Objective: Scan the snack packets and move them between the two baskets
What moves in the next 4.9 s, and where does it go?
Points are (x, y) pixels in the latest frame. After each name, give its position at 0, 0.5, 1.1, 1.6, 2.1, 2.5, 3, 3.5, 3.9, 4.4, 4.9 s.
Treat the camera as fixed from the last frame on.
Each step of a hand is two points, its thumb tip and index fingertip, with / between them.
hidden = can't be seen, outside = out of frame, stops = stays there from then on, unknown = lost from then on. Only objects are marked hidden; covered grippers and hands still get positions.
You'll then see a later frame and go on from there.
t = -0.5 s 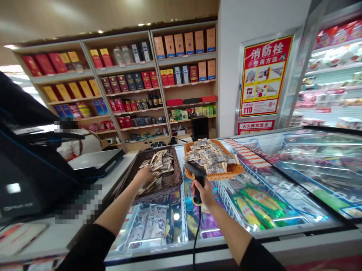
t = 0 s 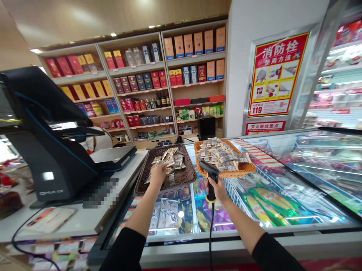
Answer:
black handheld barcode scanner: (211, 175) (212, 172) (206, 174) (222, 168) (226, 167) (216, 172) (215, 172) (201, 178) (199, 179) (230, 168) (214, 169)
handful of snack packets: (164, 167) (172, 162) (185, 159) (189, 157) hidden hidden hidden hidden hidden hidden hidden
handful of snack packets: hidden hidden hidden hidden hidden hidden (178, 176) (175, 161) (174, 160) (203, 155) hidden
left hand: (167, 169)/(169, 166) (173, 166)/(173, 162) (184, 163)/(184, 165) (184, 159)/(190, 154) (188, 161)/(195, 159) (177, 178)/(168, 170) (181, 177)/(172, 169) (176, 160)/(174, 159) (173, 158)/(173, 156) (202, 156)/(199, 153) (177, 166)/(172, 168)
right hand: (208, 177)/(209, 179) (210, 176)/(211, 179) (204, 180)/(205, 187) (220, 171)/(218, 173) (224, 168)/(222, 172) (213, 174)/(213, 177) (213, 175)/(214, 177) (200, 186)/(201, 187) (197, 187)/(199, 187) (227, 169)/(226, 172) (212, 173)/(212, 178)

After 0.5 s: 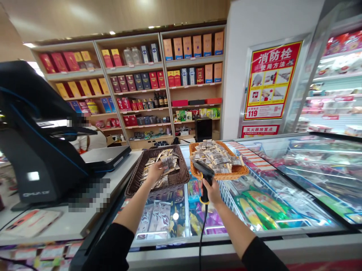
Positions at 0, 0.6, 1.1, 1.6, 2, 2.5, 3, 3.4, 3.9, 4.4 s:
black handheld barcode scanner: (205, 175) (199, 177) (215, 171) (219, 170) (209, 175) (208, 175) (194, 181) (192, 182) (223, 171) (207, 172)
handful of snack packets: (166, 163) (179, 160) (183, 159) hidden hidden hidden hidden hidden hidden hidden
handful of snack packets: hidden hidden hidden hidden hidden (171, 177) (169, 163) (168, 162) (197, 157) hidden
left hand: (167, 167)/(167, 164) (179, 165)/(178, 167) (178, 161)/(184, 156) (182, 163)/(190, 160) (170, 180)/(162, 172) (175, 179)/(166, 171) (169, 162)/(168, 160) (167, 160)/(167, 158) (196, 158)/(194, 155) (171, 168)/(166, 169)
right hand: (203, 178)/(204, 181) (197, 183)/(198, 190) (213, 173)/(211, 176) (217, 171)/(216, 175) (206, 177)/(206, 179) (206, 177)/(207, 180) (192, 188)/(194, 190) (190, 189)/(192, 190) (220, 172)/(220, 175) (205, 176)/(205, 181)

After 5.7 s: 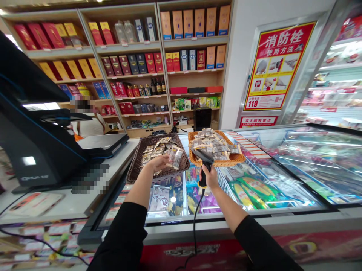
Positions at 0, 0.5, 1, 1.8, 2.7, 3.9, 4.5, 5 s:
black handheld barcode scanner: (205, 162) (190, 166) (193, 165) (213, 157) (202, 160) (223, 157) (209, 158) (210, 158)
handful of snack packets: (175, 157) (170, 150) (171, 150) hidden hidden hidden hidden hidden
handful of snack packets: hidden hidden hidden (177, 147) (175, 147) (202, 145) hidden hidden
left hand: (172, 162)/(173, 157) (172, 154)/(166, 153) (172, 154)/(165, 153) (182, 150)/(181, 147) (175, 150)/(175, 152) (202, 150)/(207, 144) (171, 159)/(174, 151) unknown
right hand: (202, 165)/(203, 169) (190, 173)/(190, 172) (192, 171)/(193, 174) (210, 160)/(209, 165) (199, 166)/(199, 172) (221, 157)/(219, 162) (206, 162)/(205, 167) (206, 161)/(206, 166)

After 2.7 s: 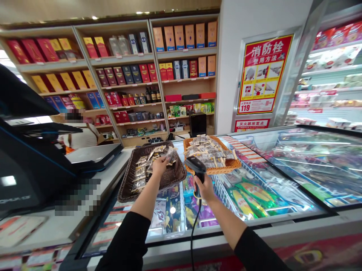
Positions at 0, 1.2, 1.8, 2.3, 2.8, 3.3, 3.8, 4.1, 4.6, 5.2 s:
black handheld barcode scanner: (197, 169) (219, 164) (205, 166) (205, 167) (189, 172) (189, 173) (211, 165) (214, 165) (198, 164) (190, 168)
handful of snack packets: (170, 157) (197, 153) hidden hidden hidden hidden hidden hidden hidden hidden
handful of snack packets: hidden hidden (169, 162) (169, 158) (168, 154) (168, 155) (191, 151) hidden hidden hidden
handful of snack packets: hidden hidden hidden hidden hidden hidden hidden hidden (154, 168) (163, 159)
left hand: (170, 159)/(170, 161) (197, 157)/(203, 152) (167, 169)/(170, 160) unknown
right hand: (195, 176)/(195, 182) (217, 165)/(215, 170) (202, 170)/(201, 176) (202, 170)/(203, 175) (188, 180)/(189, 179) (188, 180)/(189, 181) (208, 167)/(207, 171) (211, 166)/(210, 169) (196, 166)/(197, 170) (187, 172)/(189, 177)

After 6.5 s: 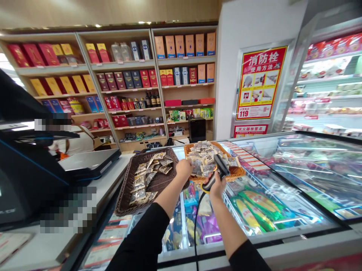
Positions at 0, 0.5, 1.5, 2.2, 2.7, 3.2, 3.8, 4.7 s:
black handheld barcode scanner: (219, 169) (202, 173) (187, 179) (196, 174) (223, 171) (197, 174) (196, 177) (184, 183)
handful of snack packets: hidden (146, 179) (164, 164) (165, 163) (198, 157) hidden hidden hidden
handful of snack packets: hidden hidden (169, 180) (169, 180) (169, 180) (169, 180) (170, 185) (161, 165)
left hand: (194, 165)/(190, 164) (151, 184)/(147, 179) (165, 165)/(164, 162) (167, 165)/(166, 162) (202, 162)/(199, 159) (168, 180)/(166, 176) (171, 186)/(168, 180) (162, 166)/(160, 166)
right hand: (215, 169)/(215, 171) (199, 175)/(199, 178) (186, 188)/(187, 188) (194, 180)/(194, 182) (221, 171)/(218, 171) (194, 180)/(195, 185) (193, 184)/(193, 189) (184, 192)/(183, 188)

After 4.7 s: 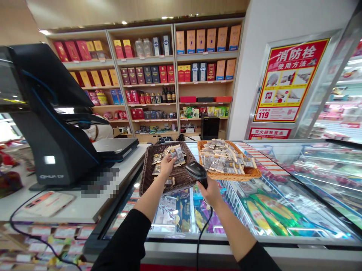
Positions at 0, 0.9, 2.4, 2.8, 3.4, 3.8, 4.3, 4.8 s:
black handheld barcode scanner: (198, 174) (235, 169) (203, 171) (198, 175) (222, 168) (232, 166) (205, 170) (208, 170)
handful of snack packets: (177, 156) (214, 153) hidden hidden hidden hidden hidden hidden
handful of snack packets: hidden hidden (179, 158) (176, 158) (184, 153) (212, 151) hidden hidden
left hand: (178, 157)/(175, 157) (215, 154)/(211, 152) (181, 157)/(179, 158) (178, 157)/(176, 158) (186, 151)/(184, 153) (213, 153)/(213, 150) (170, 174)/(167, 170) (160, 187)/(167, 181)
right hand: (197, 182)/(197, 178) (232, 170)/(229, 171) (201, 179)/(201, 177) (199, 183)/(198, 178) (219, 170)/(217, 169) (230, 167)/(227, 167) (202, 178)/(203, 181) (205, 177)/(206, 182)

